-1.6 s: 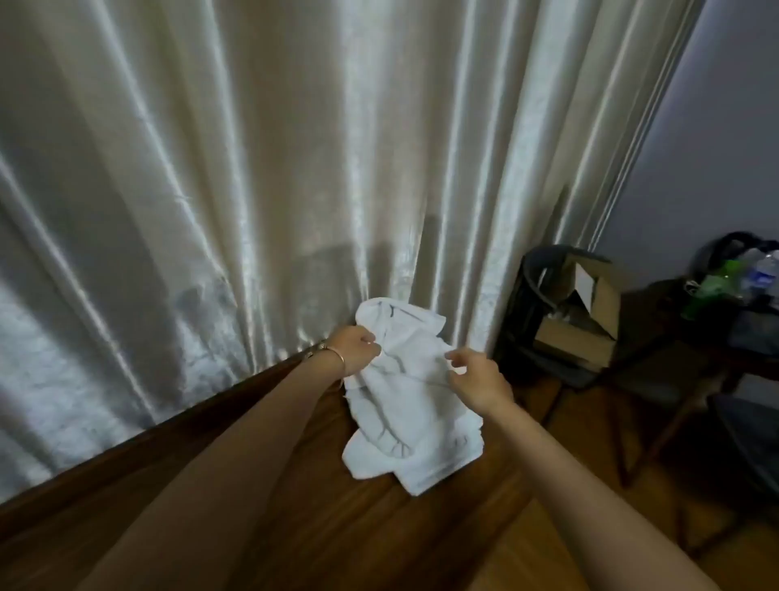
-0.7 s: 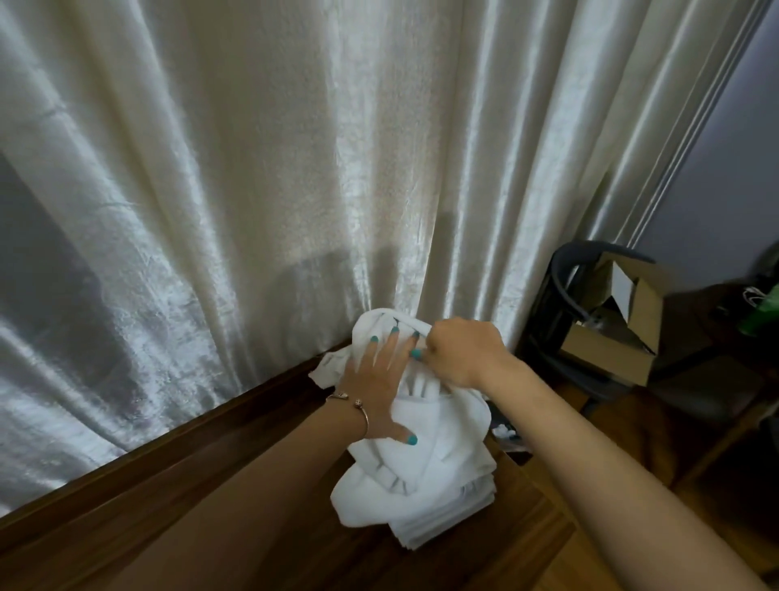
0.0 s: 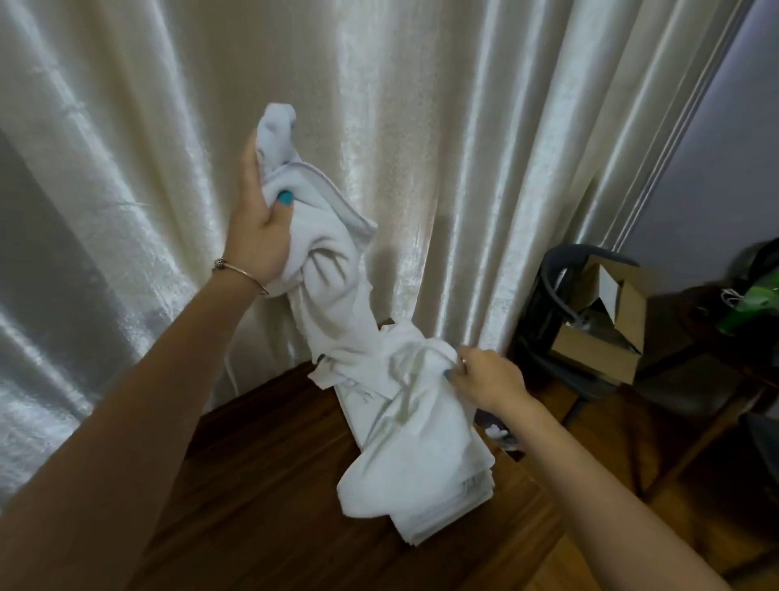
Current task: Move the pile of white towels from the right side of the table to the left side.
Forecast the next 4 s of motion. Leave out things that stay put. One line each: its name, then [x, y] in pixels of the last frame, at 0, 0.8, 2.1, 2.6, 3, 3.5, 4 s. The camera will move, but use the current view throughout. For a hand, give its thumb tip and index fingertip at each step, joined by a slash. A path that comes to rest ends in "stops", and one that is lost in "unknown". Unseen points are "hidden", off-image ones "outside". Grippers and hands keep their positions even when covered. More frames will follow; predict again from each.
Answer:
pile of crumpled white towels: [371, 353] [322, 340] [200, 263] outside outside outside outside
left hand: [284, 194]/[261, 131] [277, 289]/[258, 286] outside unknown
right hand: [452, 366]/[463, 374] [428, 367]/[433, 344] [376, 229]/[358, 232] unknown

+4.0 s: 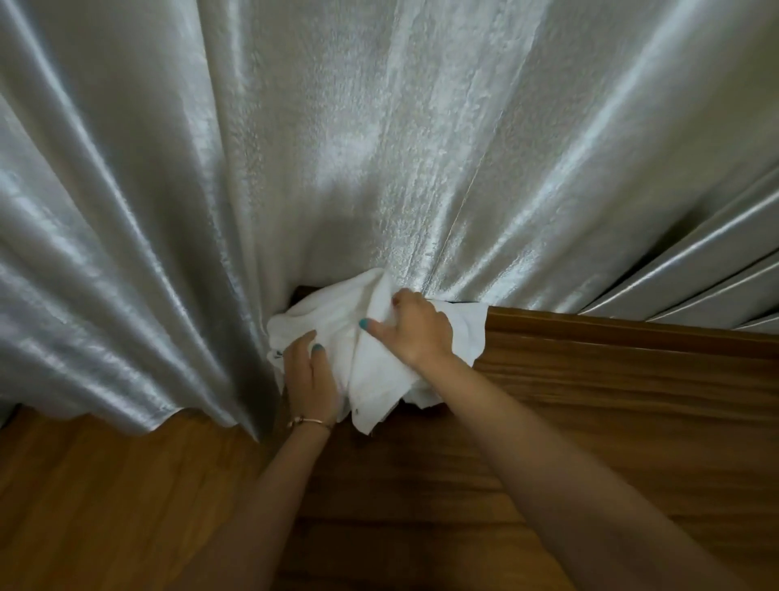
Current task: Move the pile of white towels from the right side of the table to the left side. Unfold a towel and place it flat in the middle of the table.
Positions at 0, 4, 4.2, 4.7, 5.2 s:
pile of crumpled white towels: [365, 344] hidden [341, 344] stops

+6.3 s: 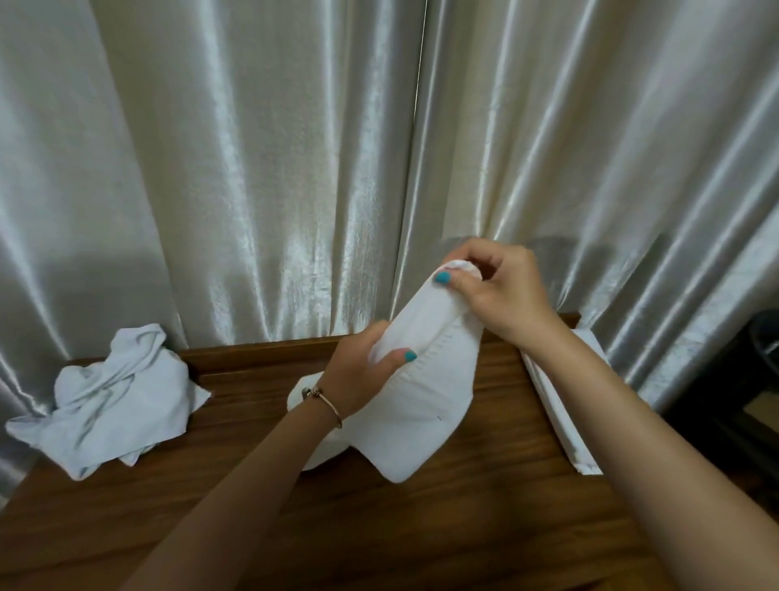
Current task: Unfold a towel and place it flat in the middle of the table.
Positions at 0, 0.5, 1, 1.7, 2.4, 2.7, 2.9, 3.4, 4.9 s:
white hand towel: [411, 390] [451, 339] [472, 338] [376, 397] [389, 417] [382, 394] [380, 400] [377, 403] [337, 356]
left hand: [416, 348]/[400, 345] [323, 351]/[331, 349] [238, 363]/[254, 356] [164, 306]/[164, 319] [335, 348]/[340, 374] [385, 375]/[399, 384] [382, 374]/[398, 379] [381, 390]/[392, 389] [217, 304]/[224, 331]
right hand: [435, 268]/[435, 270] [570, 189]/[572, 190] [737, 181]/[727, 189] [611, 260]/[605, 276] [444, 348]/[446, 355] [393, 381]/[393, 372] [392, 384]/[394, 370] [382, 400]/[386, 386] [451, 289]/[431, 278]

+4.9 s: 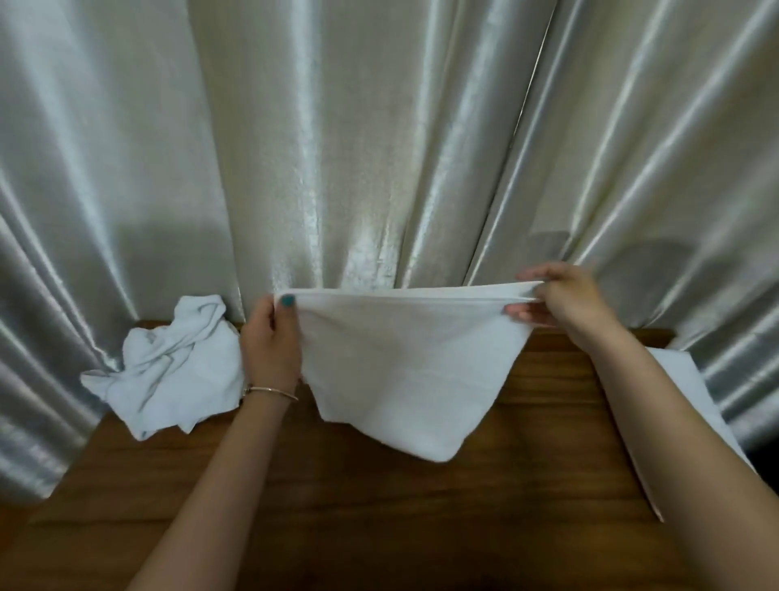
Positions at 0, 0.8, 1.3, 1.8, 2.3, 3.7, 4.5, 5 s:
white hand towel: [408, 363] [401, 403] [407, 310] [392, 471] [396, 509] [401, 495] [399, 496] [400, 505]
left hand: [284, 293]/[290, 323] [275, 266]/[279, 277] [280, 273]/[289, 271] [283, 558]/[299, 554] [368, 428]/[373, 422] [366, 401]/[330, 394] [318, 406]/[323, 402] unknown
right hand: [545, 297]/[523, 282] [545, 303]/[547, 307] [532, 329]/[534, 319] [520, 570]/[506, 556] [473, 420]/[467, 417] [459, 396]/[471, 400] [465, 395]/[470, 394] [467, 402]/[470, 396]

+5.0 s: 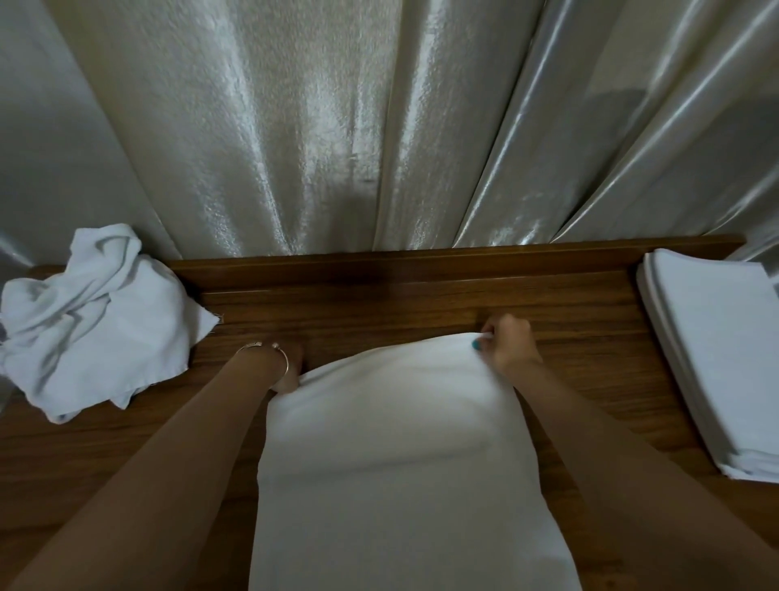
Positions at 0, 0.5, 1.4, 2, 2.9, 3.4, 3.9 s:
white hand towel: [402, 469] [401, 465] [414, 193] [461, 553] [415, 458] [424, 462] [424, 462]
right hand: [481, 342]/[484, 335] [490, 332]/[492, 327] [693, 91]/[712, 65] [641, 513]/[614, 485] [503, 379]/[501, 368] [451, 441]/[450, 385] [438, 381]/[446, 333]

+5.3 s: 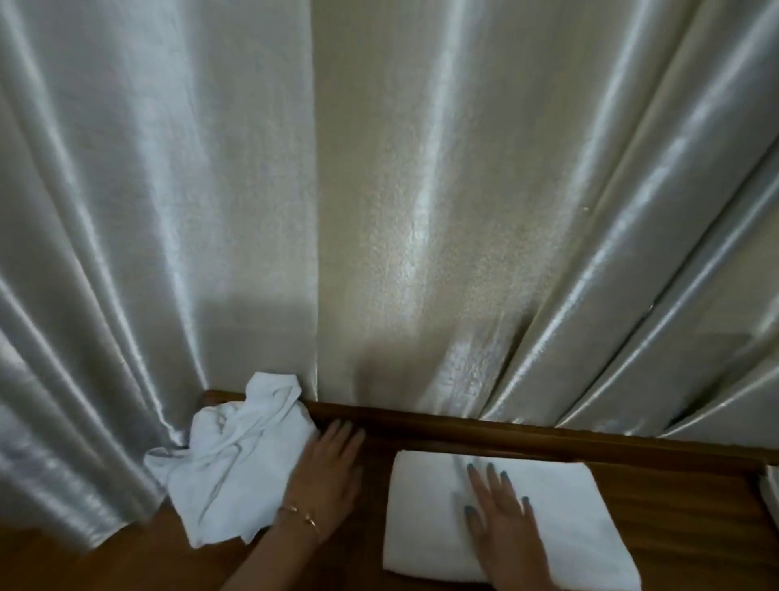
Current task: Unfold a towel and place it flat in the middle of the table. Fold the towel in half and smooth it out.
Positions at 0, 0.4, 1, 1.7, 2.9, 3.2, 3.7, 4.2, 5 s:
white hand towel: hidden hidden [261, 435] [284, 424] [662, 536] [612, 538] [616, 546] [618, 538] outside
left hand: [356, 472]/[358, 449] [272, 444]/[236, 432] [224, 432]/[221, 420] [238, 356]/[236, 364] [470, 344]/[459, 369] [409, 395]/[434, 373] [344, 368]/[337, 383] [409, 350]/[364, 402] [669, 404]/[660, 401]
right hand: [465, 495]/[475, 456] [405, 486]/[432, 441] [444, 523]/[477, 486] [426, 487]/[446, 446] outside outside outside outside [689, 499]/[752, 477]

